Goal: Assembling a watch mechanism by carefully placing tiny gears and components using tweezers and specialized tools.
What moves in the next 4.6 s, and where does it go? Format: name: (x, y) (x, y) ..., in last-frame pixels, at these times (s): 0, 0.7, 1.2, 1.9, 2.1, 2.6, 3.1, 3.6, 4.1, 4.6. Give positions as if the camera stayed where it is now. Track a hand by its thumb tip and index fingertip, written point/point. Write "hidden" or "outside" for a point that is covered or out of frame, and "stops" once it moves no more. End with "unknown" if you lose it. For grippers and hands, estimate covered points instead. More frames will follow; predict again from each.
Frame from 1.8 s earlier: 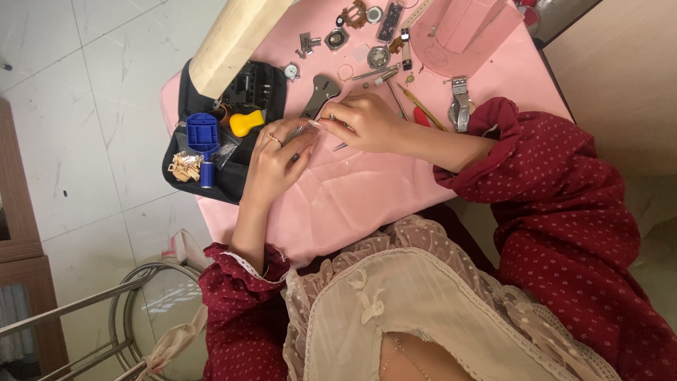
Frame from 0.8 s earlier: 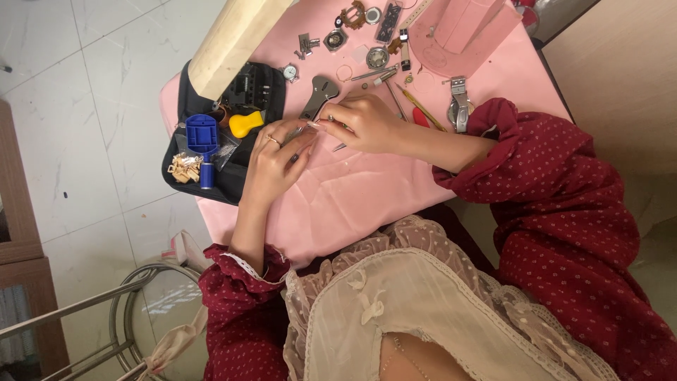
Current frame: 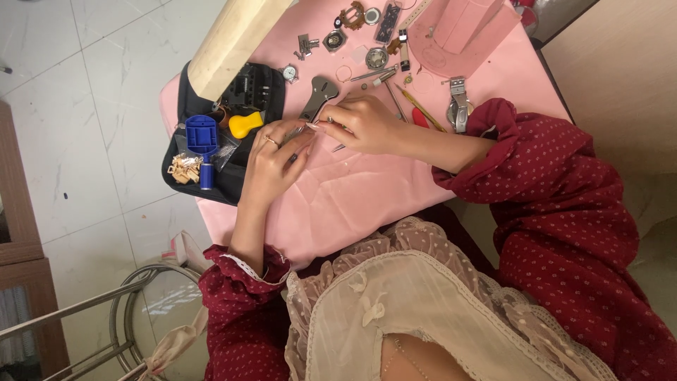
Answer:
left hand: (309, 146)/(312, 139) (308, 146)/(312, 138) (309, 147)/(312, 139) (312, 149)/(313, 139) (310, 147)/(309, 144) (301, 145)/(298, 162) (303, 146)/(304, 148) (292, 140)/(300, 123) (286, 143)/(304, 130) (285, 143)/(303, 129)

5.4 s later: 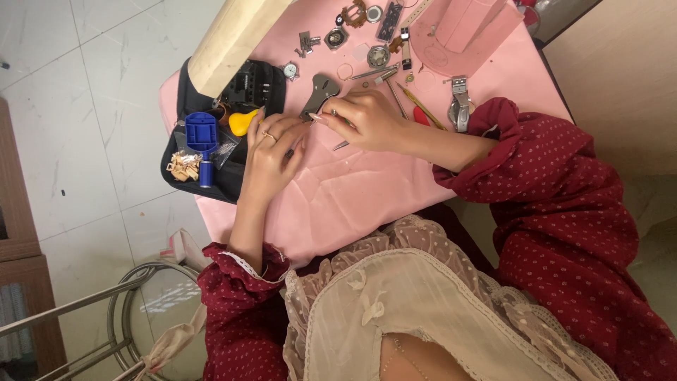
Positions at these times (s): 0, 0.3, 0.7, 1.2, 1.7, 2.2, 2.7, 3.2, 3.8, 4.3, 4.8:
small precision screwdriver: (332, 113) (336, 108) (340, 97) (341, 88) (340, 91) (336, 101) (336, 101) (335, 101) (334, 102) (335, 104) (333, 110)
left hand: (304, 139)/(308, 129) (303, 140)/(308, 130) (303, 140)/(308, 130) (288, 129)/(289, 118) (279, 124)/(281, 113) (287, 126)/(285, 113) (289, 128)/(288, 114) (289, 127)/(288, 115) (290, 128)/(289, 116) (325, 153)/(331, 126) (334, 156)/(335, 126)
right hand: (323, 115)/(329, 117) (325, 110)/(332, 113) (329, 96)/(338, 102) (329, 91)/(343, 95) (329, 94)/(330, 89) (325, 107)/(333, 109) (325, 105)/(335, 107) (325, 106)/(335, 108) (324, 109)/(335, 110) (324, 110)/(336, 111) (324, 115)/(334, 115)

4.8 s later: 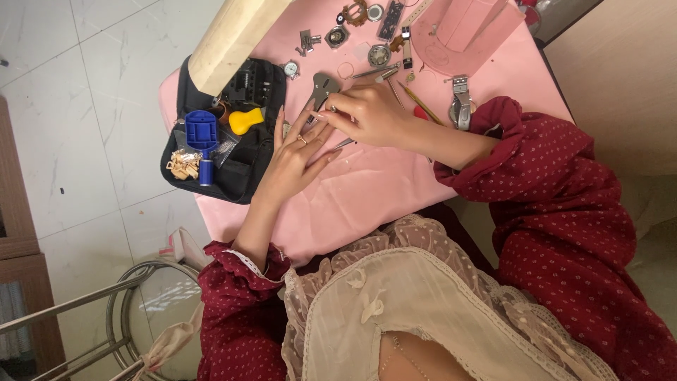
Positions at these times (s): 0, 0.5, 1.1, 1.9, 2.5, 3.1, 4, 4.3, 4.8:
small precision screwdriver: (333, 109) (332, 111) (331, 107) (331, 101) (331, 102) (336, 88) (335, 90) (334, 93) (333, 97)
left hand: (334, 155)/(335, 125) (336, 156)/(335, 126) (335, 155)/(335, 126) (334, 155)/(337, 124) (335, 155)/(337, 123) (331, 151)/(333, 122) (299, 132)/(299, 103) (296, 132)/(300, 104) (308, 137)/(310, 108)
right hand: (324, 114)/(334, 113) (323, 118)/(333, 114) (322, 119)/(335, 112) (327, 113)/(336, 110) (328, 113)/(336, 110) (329, 95)/(352, 99) (330, 97)/(354, 102) (328, 101)/(335, 97) (325, 106)/(333, 105)

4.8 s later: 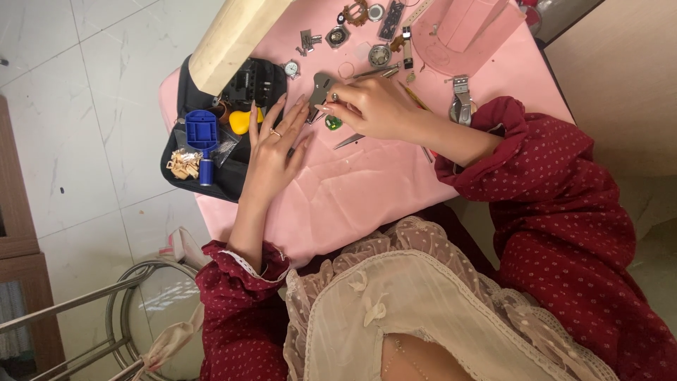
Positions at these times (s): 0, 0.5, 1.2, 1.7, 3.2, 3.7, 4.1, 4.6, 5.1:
right hand: (326, 107)/(334, 105) (330, 110)/(336, 106) (328, 109)/(337, 107) (328, 110)/(335, 107) (327, 115)/(333, 112) (328, 113)/(333, 111) (327, 114)/(333, 111) (327, 119)/(334, 116) (327, 120)/(336, 116)

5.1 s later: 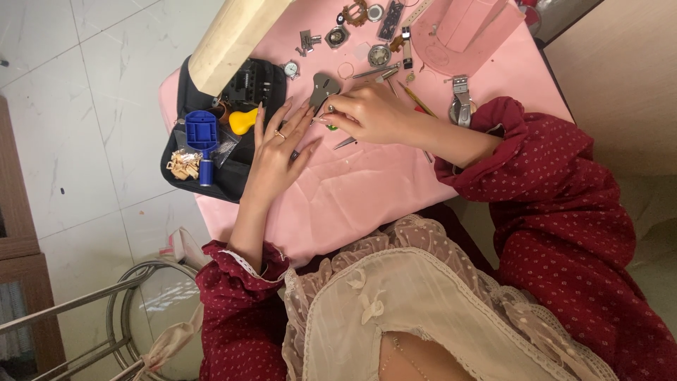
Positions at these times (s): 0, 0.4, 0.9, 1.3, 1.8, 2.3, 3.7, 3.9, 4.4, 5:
left hand: (317, 144)/(314, 114) (325, 149)/(323, 117) (331, 153)/(332, 121) stops

